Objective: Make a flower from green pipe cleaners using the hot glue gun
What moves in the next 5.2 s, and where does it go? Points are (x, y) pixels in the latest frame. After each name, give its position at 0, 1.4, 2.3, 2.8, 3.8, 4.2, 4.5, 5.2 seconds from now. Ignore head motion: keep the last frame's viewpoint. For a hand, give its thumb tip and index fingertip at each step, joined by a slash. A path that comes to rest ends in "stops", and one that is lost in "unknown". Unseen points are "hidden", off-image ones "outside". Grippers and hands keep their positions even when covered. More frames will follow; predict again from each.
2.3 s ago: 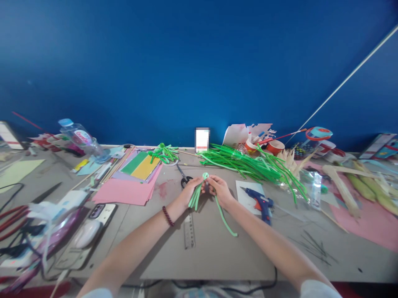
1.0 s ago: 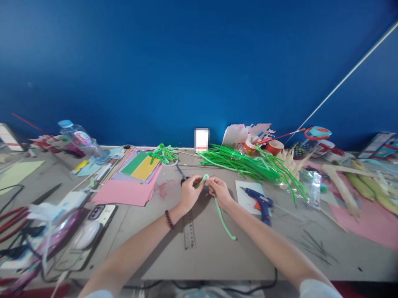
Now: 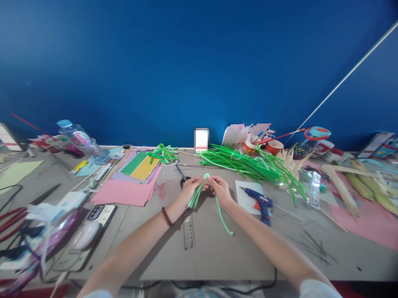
left hand: (205, 179)/(206, 180) (204, 177)/(204, 186) (208, 181)/(206, 186) (205, 179)/(205, 186) (206, 179)/(205, 189) (208, 183)/(207, 182) (205, 182)/(206, 185) (205, 179)/(204, 187)

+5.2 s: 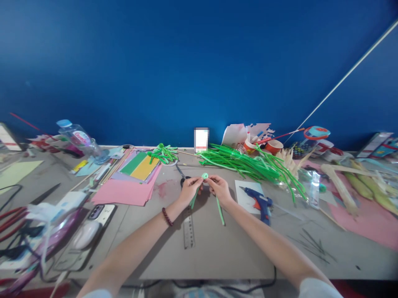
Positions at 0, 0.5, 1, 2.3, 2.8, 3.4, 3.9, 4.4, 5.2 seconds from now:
left hand: (205, 178)/(204, 186) (207, 182)/(205, 179) (203, 180)/(207, 180) (204, 182)/(206, 178) (204, 179)/(205, 180) (207, 180)/(207, 179) (202, 182)/(206, 179) (204, 179)/(205, 185) (204, 183)/(207, 177)

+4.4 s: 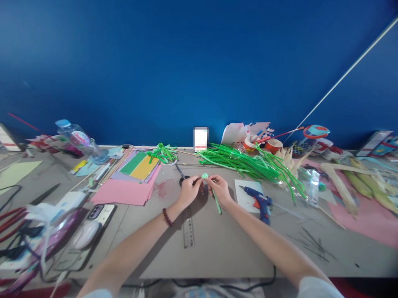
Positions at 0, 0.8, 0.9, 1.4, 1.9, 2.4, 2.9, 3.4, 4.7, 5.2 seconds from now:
left hand: (204, 179)/(205, 184) (203, 182)/(207, 177) (203, 182)/(206, 177) (204, 179)/(205, 177) (205, 179)/(205, 178) (205, 177)/(205, 182) stops

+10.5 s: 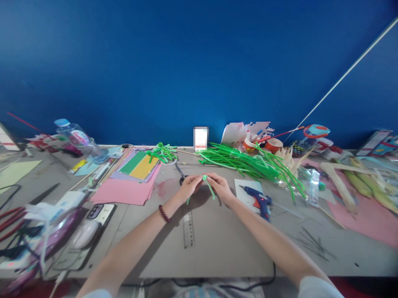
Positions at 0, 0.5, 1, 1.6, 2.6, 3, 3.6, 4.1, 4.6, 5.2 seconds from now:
left hand: (203, 176)/(202, 185) (204, 177)/(204, 186) (202, 175)/(201, 185) (202, 180)/(203, 179) (201, 182)/(207, 176) (200, 180)/(205, 173) (203, 177)/(205, 176) (206, 178)/(207, 178) (203, 175)/(201, 184) (205, 176)/(203, 186)

